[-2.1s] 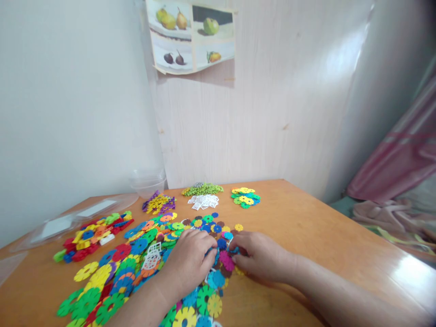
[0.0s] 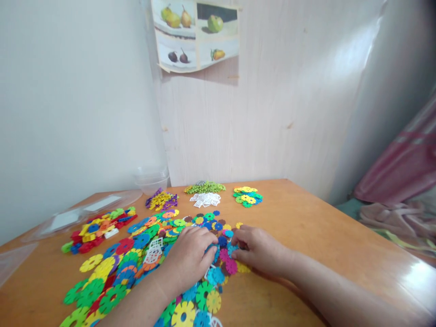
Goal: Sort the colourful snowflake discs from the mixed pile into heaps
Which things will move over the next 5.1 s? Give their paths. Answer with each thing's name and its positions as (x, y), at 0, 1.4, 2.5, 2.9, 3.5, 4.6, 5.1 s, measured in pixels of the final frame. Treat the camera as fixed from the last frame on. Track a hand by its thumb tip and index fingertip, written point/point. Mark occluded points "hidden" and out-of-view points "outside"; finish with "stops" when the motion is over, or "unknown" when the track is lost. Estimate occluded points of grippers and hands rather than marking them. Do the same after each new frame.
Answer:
left hand: (215, 249)/(219, 248) (229, 264)/(228, 255) (224, 258)/(226, 257) (224, 257)/(225, 257) (223, 257)/(226, 256) (211, 232)/(214, 233) (176, 211)/(179, 208)
right hand: (235, 257)/(236, 250) (247, 255)/(248, 252) (250, 266)/(251, 257) (247, 250)/(250, 252) (263, 244)/(263, 240) (276, 238)/(276, 237) (219, 297)/(213, 258)

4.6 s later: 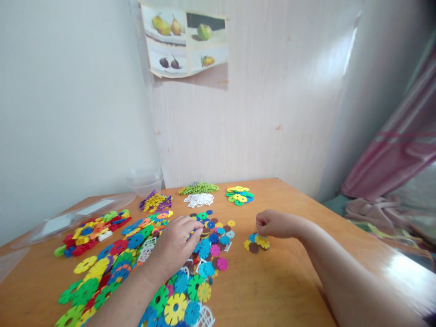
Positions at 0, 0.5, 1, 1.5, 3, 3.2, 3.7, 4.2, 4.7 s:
mixed pile of colourful snowflake discs: (146, 268) (146, 268) (157, 275) (159, 272) (160, 263) (158, 264) (169, 259) (172, 258) (174, 261)
left hand: (201, 230)/(205, 231) (168, 211)/(171, 209) (100, 250)/(101, 254) (126, 239)/(126, 248) (131, 225)/(135, 226) (139, 218)/(143, 221) (169, 203)/(176, 209) (160, 199)/(181, 202) (148, 201)/(172, 204)
right hand: (264, 233)/(264, 233) (208, 288)/(204, 253) outside/(152, 309) outside/(139, 305) (167, 255)/(168, 244) (160, 264)/(164, 249) (183, 240)/(180, 224) (186, 240)/(179, 223) (198, 229)/(194, 231)

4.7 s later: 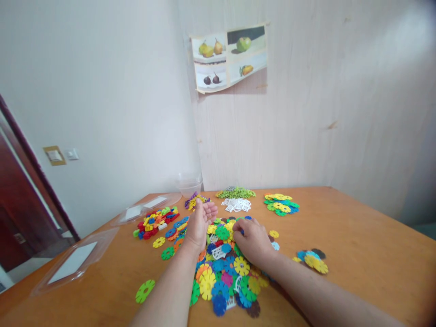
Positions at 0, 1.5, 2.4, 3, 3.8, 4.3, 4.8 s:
mixed pile of colourful snowflake discs: (219, 259) (207, 250) (218, 253) (224, 255) (226, 258) stops
left hand: (197, 200)/(214, 205) (198, 270)/(188, 244) (225, 225)/(221, 217) (227, 211)/(228, 223) (236, 234)/(236, 229) (237, 228)/(235, 230) (238, 230)/(236, 225)
right hand: (239, 232)/(234, 234) (203, 296)/(199, 264) (220, 256)/(219, 235) (240, 235)/(239, 231) (276, 246)/(276, 244) (272, 253)/(270, 251) (260, 266)/(261, 250)

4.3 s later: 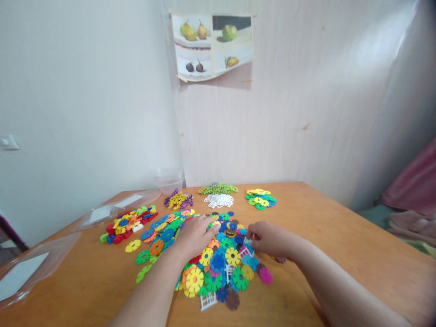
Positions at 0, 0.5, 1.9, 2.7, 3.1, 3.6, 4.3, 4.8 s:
green snowflake disc: hidden hidden hidden hidden hidden hidden (217, 216) (249, 192)
left hand: (219, 225)/(217, 227) (221, 227)/(219, 222) (219, 232)/(218, 225) (219, 232)/(218, 225) (219, 232)/(219, 225) (219, 231)/(219, 223) (220, 218)/(220, 210) (216, 219)/(215, 214)
right hand: (253, 246)/(250, 244) (241, 261)/(242, 245) (272, 198)/(273, 197) unknown

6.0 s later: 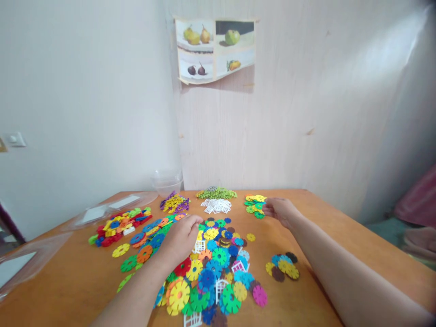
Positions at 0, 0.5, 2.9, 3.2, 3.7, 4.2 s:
yellow snowflake disc: hidden hidden hidden hidden (194, 237) (202, 228)
left hand: (198, 224)/(205, 224) (199, 246)/(203, 239) (183, 234)/(187, 235) (181, 242)/(189, 241) (187, 242)/(192, 241) (193, 234)/(198, 236)
right hand: (263, 202)/(265, 202) (232, 219)/(234, 222) (220, 202)/(221, 204) (209, 219)/(209, 220) (202, 241)/(199, 244) (211, 226)/(215, 235)

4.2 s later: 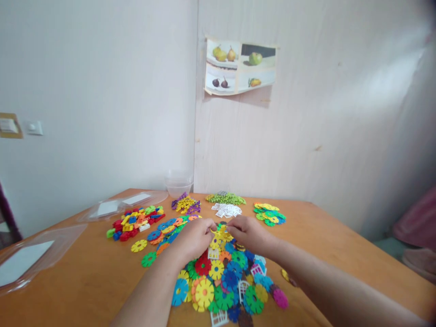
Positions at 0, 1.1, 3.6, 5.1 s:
yellow snowflake disc: (221, 229) (271, 214) hidden hidden
left hand: (213, 234)/(217, 236) (223, 230)/(225, 230) (222, 229)/(224, 227) (235, 267)/(233, 246)
right hand: (230, 228)/(234, 237) (275, 213)/(276, 214) unknown

